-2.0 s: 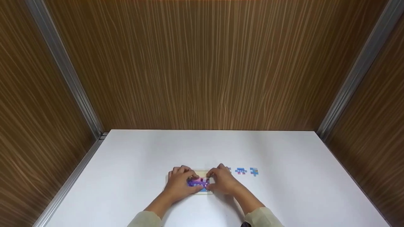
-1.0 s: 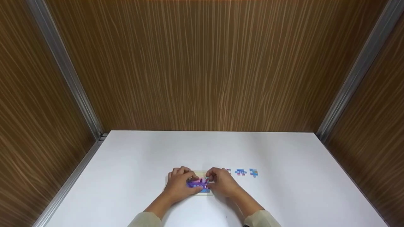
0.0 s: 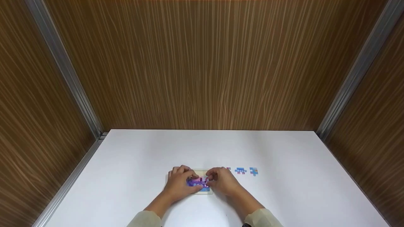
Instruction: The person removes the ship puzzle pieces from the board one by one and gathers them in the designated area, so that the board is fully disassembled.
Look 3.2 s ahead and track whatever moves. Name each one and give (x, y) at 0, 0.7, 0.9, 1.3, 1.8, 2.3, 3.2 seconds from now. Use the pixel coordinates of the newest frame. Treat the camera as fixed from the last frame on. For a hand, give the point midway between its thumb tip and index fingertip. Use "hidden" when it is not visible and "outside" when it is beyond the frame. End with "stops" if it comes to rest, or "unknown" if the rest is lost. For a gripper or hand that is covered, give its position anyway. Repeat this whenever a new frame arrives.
pink and purple edge puzzle piece with dark door: (205, 179) (212, 178) (217, 180) (233, 182) (246, 183) (254, 184) (255, 184)
right hand: (210, 179) (218, 178) (224, 179) (239, 181) (252, 183) (260, 185) (261, 184)

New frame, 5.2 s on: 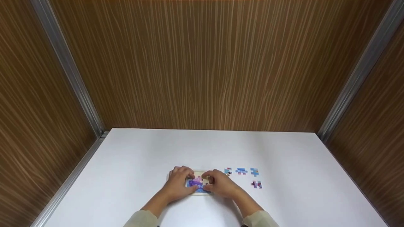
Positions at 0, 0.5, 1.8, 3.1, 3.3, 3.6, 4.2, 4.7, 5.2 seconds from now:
pink and purple center puzzle piece: (199, 181) (199, 180) (199, 180) (203, 177) (208, 177) (218, 175) (240, 179) (244, 182) (244, 183)
right hand: (206, 181) (205, 182) (205, 180) (210, 176) (214, 176) (225, 174) (245, 178) (250, 182) (250, 183)

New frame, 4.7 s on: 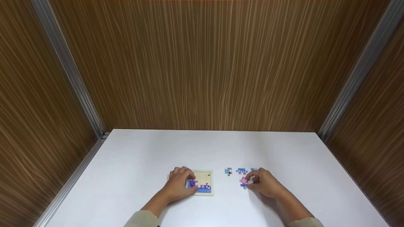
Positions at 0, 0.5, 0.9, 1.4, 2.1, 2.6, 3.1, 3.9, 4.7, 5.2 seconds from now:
right hand: (250, 182) (250, 183) (250, 181) (229, 175) (202, 182) (199, 182) stops

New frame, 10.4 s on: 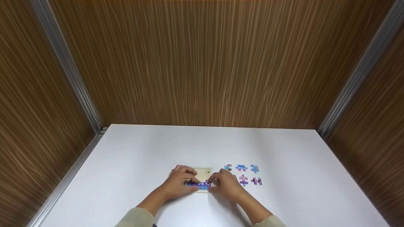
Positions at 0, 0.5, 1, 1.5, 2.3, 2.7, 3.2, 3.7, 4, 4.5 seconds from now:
blue corner puzzle piece with lifebuoy: (207, 185) (206, 186) (207, 186) (207, 185) (207, 184) (207, 184) (210, 184) (217, 185) (222, 184) (233, 184)
right hand: (211, 185) (212, 186) (212, 185) (212, 186) (212, 185) (212, 185) (215, 185) (222, 185) (228, 184) (240, 184)

